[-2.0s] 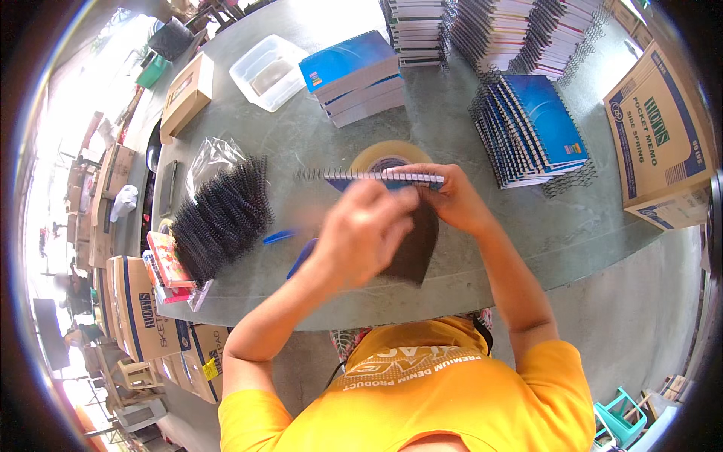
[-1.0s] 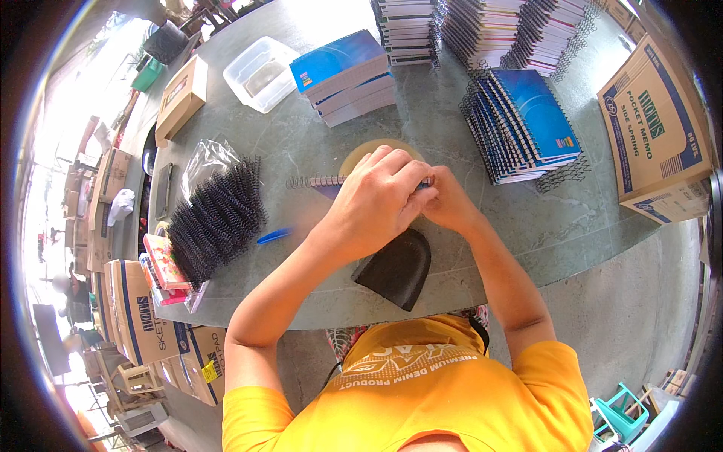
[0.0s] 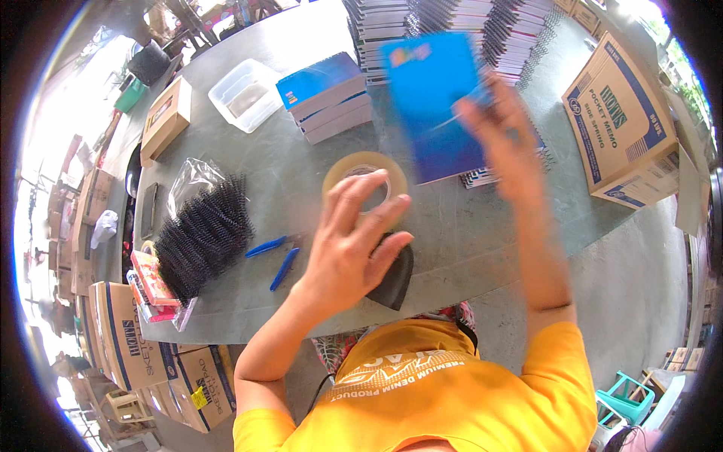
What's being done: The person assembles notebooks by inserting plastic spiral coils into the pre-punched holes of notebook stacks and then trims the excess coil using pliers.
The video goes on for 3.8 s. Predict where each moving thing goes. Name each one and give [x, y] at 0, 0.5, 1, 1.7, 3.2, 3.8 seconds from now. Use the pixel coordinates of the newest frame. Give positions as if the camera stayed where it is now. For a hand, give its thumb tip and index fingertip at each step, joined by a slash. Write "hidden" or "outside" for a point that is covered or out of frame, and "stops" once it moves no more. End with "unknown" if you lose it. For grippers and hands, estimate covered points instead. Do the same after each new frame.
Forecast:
blue notebook: [438, 104] [507, 115] [500, 111] stops
blue notebook: [319, 81] [319, 81] [319, 81] [323, 89] [353, 189] [361, 188]
black spiral coil: [488, 99] [527, 106] hidden hidden hidden hidden
black spiral coil: hidden hidden hidden [252, 206] [238, 180] [307, 207]
left hand: [398, 236]/[403, 200] [374, 240]/[374, 219] [258, 204]/[249, 208] [310, 171]/[271, 153] [225, 171]/[227, 159] [323, 202]/[319, 192]
right hand: [456, 103]/[460, 76] [527, 107]/[524, 99] [473, 78]/[466, 57] [342, 105]/[336, 91] [347, 173]/[347, 170] [341, 184]/[341, 177]

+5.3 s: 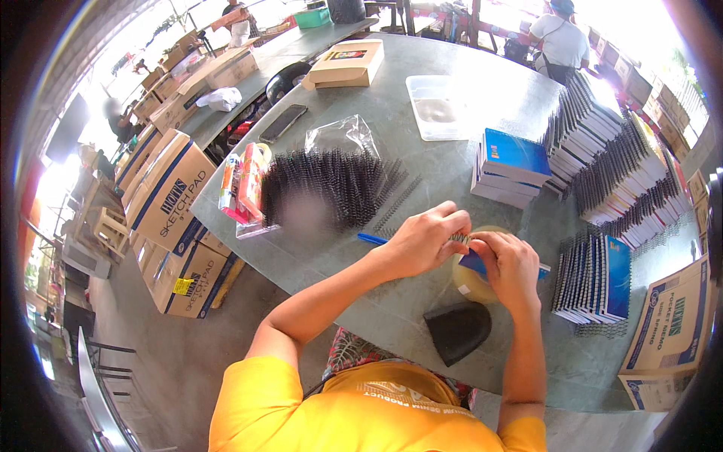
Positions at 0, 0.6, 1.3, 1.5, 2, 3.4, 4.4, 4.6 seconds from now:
blue notebook: [497, 264] [499, 268] [508, 265] [503, 269] [500, 278] [492, 268] [478, 262] [479, 263]
black rubber pad: [458, 331] [463, 337] [467, 265] [460, 287] [483, 266] [447, 336] stops
black spiral coil: [452, 236] [443, 228] [459, 218] [467, 234] [469, 253] [480, 250] [464, 248] [466, 247]
left hand: [462, 247]/[460, 230] [472, 348]/[483, 323] [458, 253]/[479, 235] [464, 266]/[487, 253] [473, 250]/[484, 233] [458, 314]/[465, 300] [511, 286]/[519, 277] [511, 286]/[521, 280]
right hand: [478, 244]/[478, 237] [464, 251]/[470, 241] [507, 272]/[511, 254] [500, 279]/[505, 262] [489, 286]/[492, 268] [507, 276]/[506, 257] [493, 285]/[489, 279] [494, 287]/[490, 280]

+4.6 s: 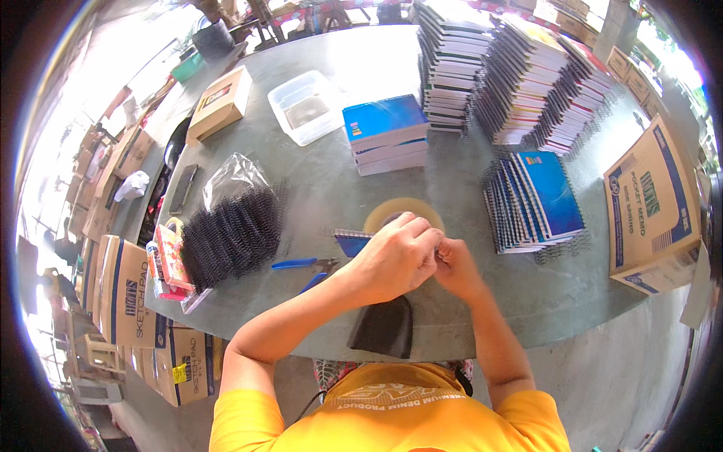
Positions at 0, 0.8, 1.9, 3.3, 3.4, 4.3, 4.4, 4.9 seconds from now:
blue notebook: [378, 246] [408, 233] [557, 190] stops
blue notebook: [384, 118] [384, 118] [384, 118] [397, 154] [386, 193] [390, 222] [395, 220] [405, 221]
black spiral coil: [367, 234] [389, 223] hidden hidden hidden hidden hidden hidden
black spiral coil: hidden hidden hidden [322, 267] [341, 282] [322, 229] [331, 237] [335, 239]
left hand: [426, 253]/[434, 241] [455, 322]/[489, 302] unknown
right hand: [419, 256]/[413, 250] [438, 257]/[422, 225] [548, 218]/[564, 193] [417, 171]/[417, 151] [417, 195]/[420, 168] [376, 217]/[375, 211] [376, 218]/[375, 212] [366, 233]/[374, 219]

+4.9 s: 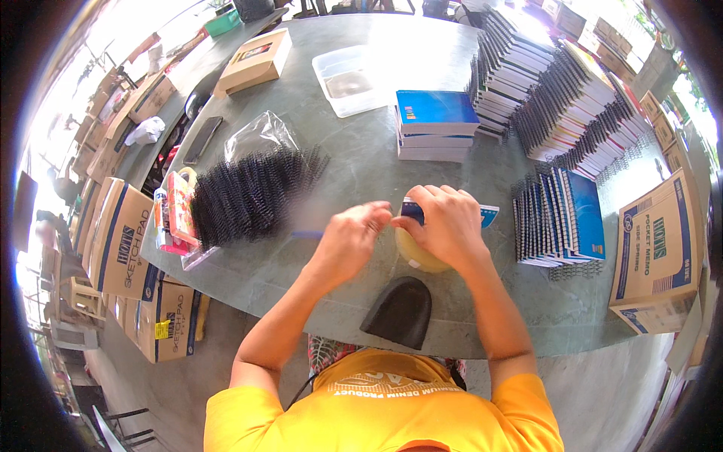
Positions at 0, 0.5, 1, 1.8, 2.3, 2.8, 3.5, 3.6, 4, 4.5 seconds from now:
blue notebook: [446, 214] [451, 212] [454, 211] [453, 215] [452, 216] [456, 222] [449, 215] [468, 236] [436, 217] [452, 231]
black rubber pad: [399, 312] [399, 312] [399, 312] [385, 212] [378, 191] [406, 199] [435, 255] [443, 224] [433, 286] [417, 310]
black spiral coil: [373, 217] [367, 207] [367, 204] [383, 195] [406, 199] [422, 205] [409, 195] [411, 198] [418, 207] [433, 224]
left hand: [387, 217]/[389, 207] [393, 208]/[391, 197] [379, 206]/[377, 192] [372, 201]/[372, 175] [377, 194]/[384, 174] [402, 194]/[411, 171] [434, 223]/[448, 205] [440, 209]/[447, 189] [437, 262]/[447, 244] [434, 229]/[437, 211]
right hand: [405, 217]/[415, 205] [405, 210]/[415, 206] [404, 203]/[405, 191] [465, 217]/[462, 207] [451, 229]/[450, 210] [451, 233]/[448, 214] [447, 237]/[438, 220] [448, 241]/[438, 226] [442, 237]/[434, 216] [443, 238]/[438, 217]

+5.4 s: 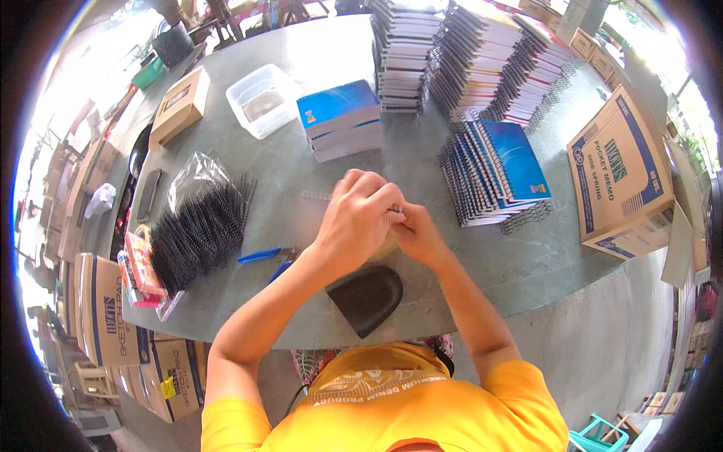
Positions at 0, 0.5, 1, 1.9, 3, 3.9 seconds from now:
blue notebook: [367, 209] [546, 149] [520, 165] [510, 160] stops
blue notebook: [338, 104] [338, 104] [338, 104] [338, 104] [362, 207] [365, 202]
black spiral coil: [350, 200] [563, 137] hidden hidden hidden hidden
left hand: [389, 212]/[393, 197] [428, 199]/[415, 150] [520, 213]/[523, 170] [331, 133]/[333, 111] [352, 219]/[342, 197] [263, 218]/[250, 221]
right hand: [386, 221]/[373, 210] [577, 174]/[582, 142] [546, 167]/[537, 150] [377, 136]/[361, 110] [374, 214]/[387, 172] [351, 202]/[358, 195]

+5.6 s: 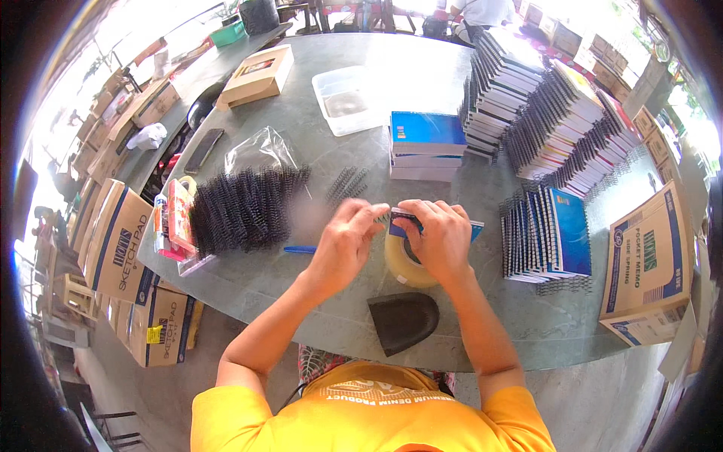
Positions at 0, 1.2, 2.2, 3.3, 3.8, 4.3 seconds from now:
blue notebook: [435, 227] [434, 229] [428, 222] [441, 245] [460, 251] [426, 236]
black rubber pad: [403, 321] [403, 321] [356, 215] [411, 212] [442, 257] [413, 322]
black spiral coil: [376, 219] [370, 217] [387, 200] [418, 232] [417, 228] [416, 225]
left hand: [378, 230]/[382, 212] [381, 225]/[380, 206] [343, 211]/[333, 173] [405, 203]/[416, 174] [435, 230]/[447, 210] [424, 304]/[432, 288]
right hand: [398, 220]/[405, 211] [403, 225]/[400, 209] [437, 230]/[439, 218] [444, 253]/[440, 237] [447, 253]/[441, 237] [440, 246]/[433, 230]

